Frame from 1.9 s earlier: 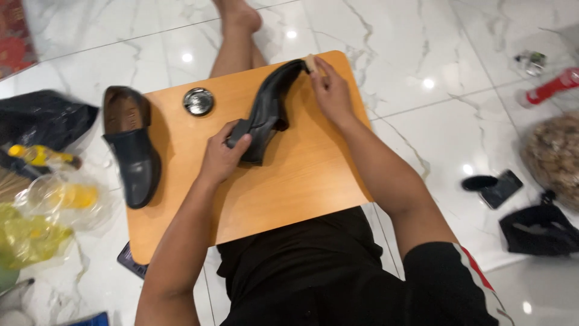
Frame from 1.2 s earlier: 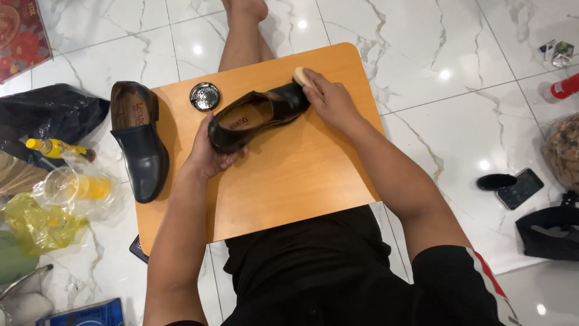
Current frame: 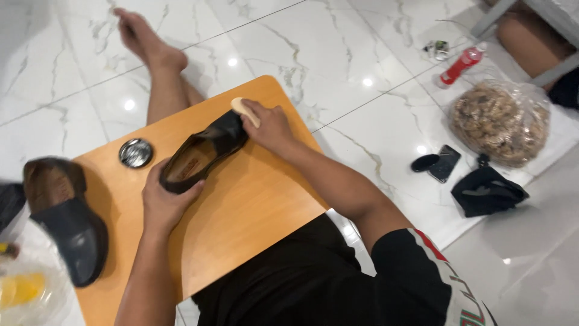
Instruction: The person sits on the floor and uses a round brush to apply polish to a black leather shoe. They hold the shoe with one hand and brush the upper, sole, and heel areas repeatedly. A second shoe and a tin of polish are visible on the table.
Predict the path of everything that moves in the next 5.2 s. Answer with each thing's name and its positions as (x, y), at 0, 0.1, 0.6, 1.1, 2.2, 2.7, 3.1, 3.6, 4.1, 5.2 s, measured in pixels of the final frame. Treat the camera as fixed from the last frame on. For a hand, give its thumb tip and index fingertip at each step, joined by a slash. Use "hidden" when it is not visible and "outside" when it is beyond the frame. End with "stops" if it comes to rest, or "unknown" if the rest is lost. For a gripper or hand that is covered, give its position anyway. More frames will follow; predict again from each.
black leather shoe: (204, 150) (204, 151) (203, 147) (196, 145) (192, 145) (190, 144) (192, 144) (192, 144) (195, 147) (190, 144)
wooden shoe brush: (243, 110) (243, 111) (237, 114) (218, 140) (225, 127) (220, 137) (229, 122) (238, 99) (242, 94) (224, 111)
left hand: (206, 186)/(173, 161) (206, 185)/(174, 162) (198, 179)/(174, 164) (193, 175)/(168, 168) (179, 174)/(166, 173) (172, 174)/(167, 176) (173, 171)/(168, 174) (174, 172)/(167, 174) (174, 174)/(166, 174) (155, 169)/(167, 177)
right hand: (244, 120)/(242, 103) (244, 121)/(241, 104) (240, 123)/(236, 106) (230, 148)/(216, 134) (230, 138)/(223, 118) (223, 152)/(216, 114) (230, 136)/(230, 103) (242, 111)/(246, 84) (247, 108)/(248, 84) (235, 125)/(226, 101)

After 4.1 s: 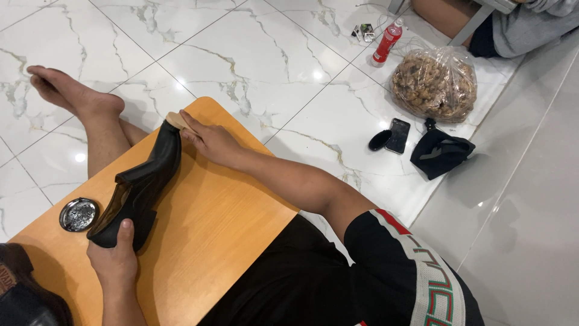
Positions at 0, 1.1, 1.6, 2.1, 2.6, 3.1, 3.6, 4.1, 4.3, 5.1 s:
black leather shoe: (143, 187) (135, 187) (126, 192) (130, 189) (131, 190) (134, 188) (130, 189) (129, 190) (126, 190) (137, 196)
wooden shoe brush: (179, 122) (162, 145) (144, 173) (141, 229) (155, 148) (138, 220) (146, 193) (147, 214) (144, 191) (148, 173)
left hand: (126, 222)/(119, 223) (102, 223)/(121, 226) (106, 222)/(124, 234) (109, 222)/(125, 234) (107, 221)/(125, 234) (101, 226)/(125, 232) (105, 224)/(125, 232) (100, 225)/(125, 233) (99, 225)/(124, 235) (97, 227)/(143, 241)
right hand: (187, 135)/(183, 110) (178, 155)/(161, 134) (162, 180)/(135, 165) (159, 228)/(129, 225) (172, 158)/(153, 140) (159, 225)/(128, 216) (163, 197)/(136, 187) (165, 214)/(138, 211) (163, 195)/(134, 187) (164, 182)/(142, 163)

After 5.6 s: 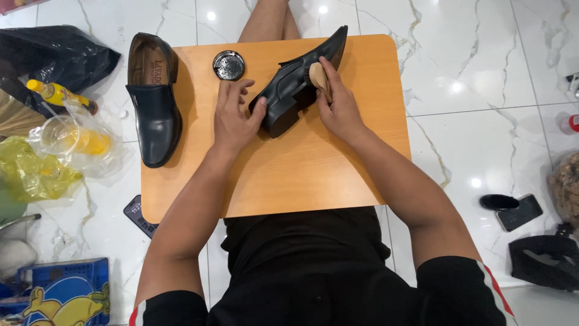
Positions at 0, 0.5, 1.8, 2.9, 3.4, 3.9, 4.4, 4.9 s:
black leather shoe: (296, 83) (301, 80) (297, 77) (286, 76) (285, 76) (286, 74) (291, 75) (292, 77)
wooden shoe brush: (318, 77) (330, 93) (309, 112) (333, 58) (316, 73) (301, 87) (313, 76) (314, 77)
left hand: (262, 100)/(252, 82) (282, 126)/(278, 83) (281, 125)/(271, 81) (275, 116)/(259, 78) (269, 115)/(257, 80) (277, 116)/(261, 78) (280, 117)/(263, 78) (282, 119)/(265, 78)
right hand: (322, 95)/(322, 60) (316, 83)/(321, 93) (304, 104)/(307, 97) (336, 68)/(337, 46) (318, 87)/(319, 62) (305, 99)/(309, 99) (316, 90)/(315, 67) (316, 90)/(312, 69)

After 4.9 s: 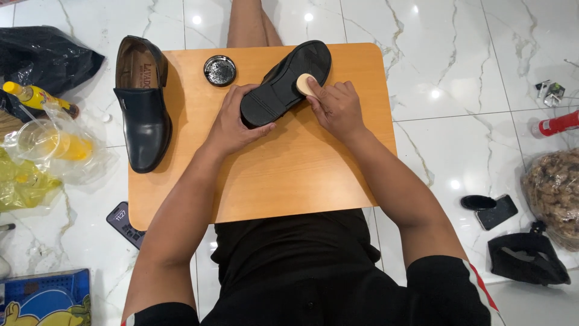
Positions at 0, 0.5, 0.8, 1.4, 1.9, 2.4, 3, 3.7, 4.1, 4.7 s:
black leather shoe: (286, 84) (285, 84) (286, 85) (285, 85) (278, 94) (278, 96) (282, 98) (299, 97) (296, 94) (286, 93)
wooden shoe brush: (308, 85) (296, 95) (299, 96) (305, 92) (310, 83) (310, 79) (296, 95) (287, 115) (283, 120) (279, 118)
left hand: (276, 126)/(259, 85) (275, 128)/(258, 86) (274, 129)/(258, 87) (276, 129)/(259, 88) (253, 104)/(247, 96) (235, 94)/(245, 110) (265, 113)/(255, 99) (284, 138)/(264, 103) (278, 132)/(259, 100) (278, 140)/(259, 102)
right hand: (309, 97)/(305, 77) (299, 107)/(295, 89) (302, 108)/(294, 89) (309, 103)/(300, 88) (319, 100)/(317, 75) (310, 96)/(318, 70) (299, 111)/(296, 87) (296, 130)/(289, 107) (289, 135)/(280, 113) (289, 132)/(279, 116)

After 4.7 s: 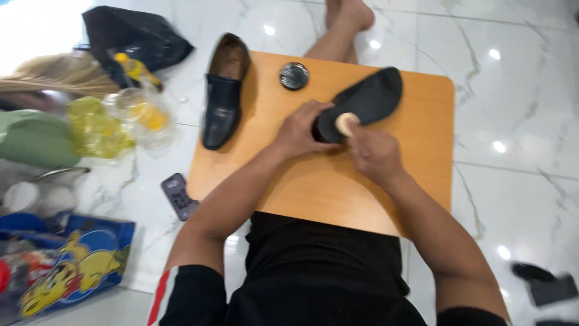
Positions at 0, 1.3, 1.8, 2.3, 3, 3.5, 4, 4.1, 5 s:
black leather shoe: (359, 104) (366, 106) (368, 108) stops
wooden shoe brush: (347, 125) (344, 123) (359, 113) (360, 112) (341, 127) (333, 134) (336, 134) (335, 137) (376, 107)
left hand: (340, 146)/(332, 107) (339, 145)/(338, 108) (338, 152)/(341, 104) (334, 152)/(341, 106) stops
right hand: (353, 141)/(348, 123) (349, 137)/(350, 125) (364, 129)/(364, 108) (365, 128)/(361, 110) (345, 142)/(342, 131) (335, 150)/(335, 144) (341, 149)/(336, 134) (340, 151)/(331, 130) (377, 120)/(384, 99)

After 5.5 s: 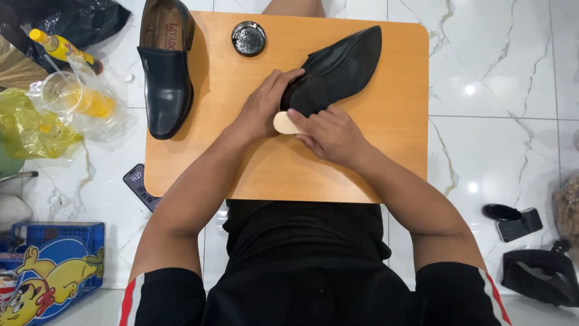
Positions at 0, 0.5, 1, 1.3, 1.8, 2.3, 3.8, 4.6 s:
black leather shoe: (331, 73) (338, 74) (331, 66) (332, 62) (328, 65) (332, 62) stops
wooden shoe brush: (289, 123) (320, 90) (362, 58) (382, 32) (345, 52) (370, 32) (379, 28) (348, 56)
left hand: (295, 125)/(302, 72) (288, 114)/(304, 75) (288, 111)/(297, 61) (302, 114)/(301, 62) (296, 112)/(304, 69) (297, 109)/(301, 63) (291, 108)/(313, 76) (289, 99)/(319, 79)
right hand: (296, 133)/(291, 113) (329, 107)/(325, 85) (365, 70)/(362, 56) (386, 47)/(391, 31) (353, 71)/(351, 46) (368, 54)/(378, 26) (384, 45)/(382, 26) (356, 74)/(347, 65)

